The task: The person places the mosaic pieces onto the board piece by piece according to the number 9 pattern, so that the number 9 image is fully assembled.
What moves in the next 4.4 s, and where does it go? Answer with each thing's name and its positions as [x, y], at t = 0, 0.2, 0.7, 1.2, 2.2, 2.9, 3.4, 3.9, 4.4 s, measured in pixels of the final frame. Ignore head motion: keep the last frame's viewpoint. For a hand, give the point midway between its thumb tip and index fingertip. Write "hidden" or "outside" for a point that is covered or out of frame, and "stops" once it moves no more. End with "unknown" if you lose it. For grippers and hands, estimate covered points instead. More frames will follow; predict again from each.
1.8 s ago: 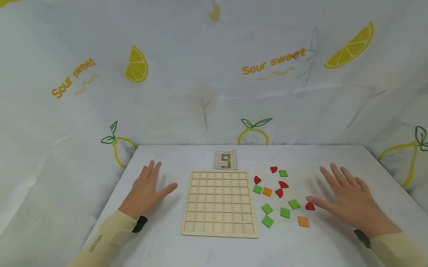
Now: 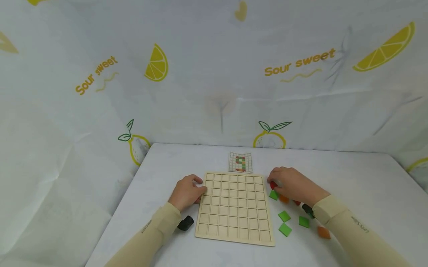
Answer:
red quarter-circle mosaic piece: [273, 185] [273, 185] [273, 186] [271, 183] [227, 181] [225, 184] stops
right hand: [276, 188] [276, 188] [277, 189] [276, 187] [232, 184] [229, 187] [230, 187] [229, 187] [244, 183]

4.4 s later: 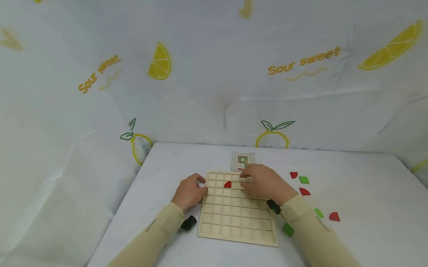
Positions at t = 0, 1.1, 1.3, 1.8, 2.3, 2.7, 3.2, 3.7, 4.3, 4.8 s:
green square mosaic piece: [304, 179] [306, 179] [306, 179] [306, 180] [306, 180] [306, 180] [304, 180] [291, 180] [263, 182] [241, 185]
right hand: [247, 183] [311, 182] [312, 182] [313, 183] [314, 183] [313, 183] [311, 183] [297, 182] [267, 184] [246, 186]

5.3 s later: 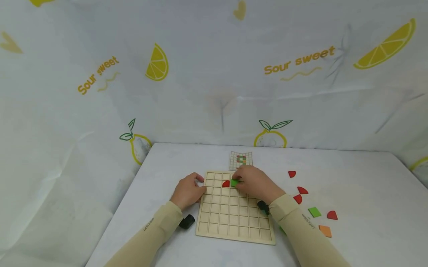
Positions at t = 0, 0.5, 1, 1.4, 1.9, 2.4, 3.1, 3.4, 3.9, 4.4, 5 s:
right hand: [240, 184] [239, 184] [239, 185] [239, 185] [244, 182] [284, 184] [307, 190] stops

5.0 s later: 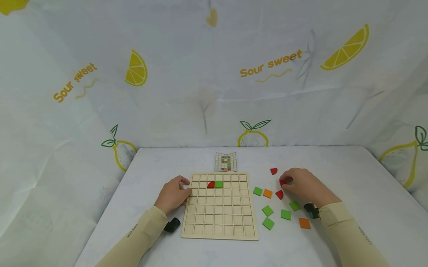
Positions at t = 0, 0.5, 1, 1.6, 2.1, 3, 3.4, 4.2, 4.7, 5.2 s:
red quarter-circle mosaic piece: [283, 182] [276, 181] [251, 179] [228, 181] [226, 182] [226, 182] [226, 182] [227, 185] stops
right hand: [288, 187] [281, 186] [254, 183] [233, 185] [230, 185] [230, 186] [230, 186] [287, 198] [301, 210] [302, 207]

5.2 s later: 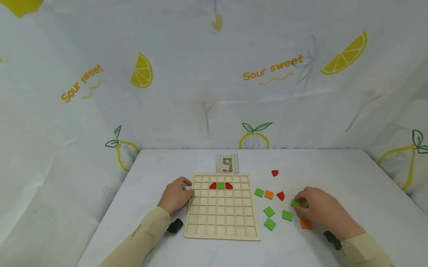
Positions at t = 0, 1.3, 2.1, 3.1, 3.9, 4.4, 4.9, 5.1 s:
green square mosaic piece: [296, 204] [232, 187] [212, 191] stops
right hand: [302, 208] [238, 191] [216, 193] [216, 193] [242, 194] [283, 211] [292, 220] [292, 219]

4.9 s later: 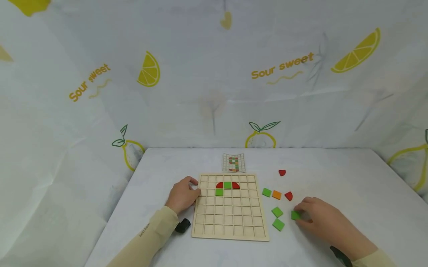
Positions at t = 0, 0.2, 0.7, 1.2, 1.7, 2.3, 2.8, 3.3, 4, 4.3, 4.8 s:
green square mosaic piece: [296, 215] [295, 215] [294, 213] [280, 203] [261, 193] [241, 192] [236, 191] stops
right hand: [301, 221] [302, 220] [301, 218] [287, 209] [267, 198] [247, 195] [242, 195] stops

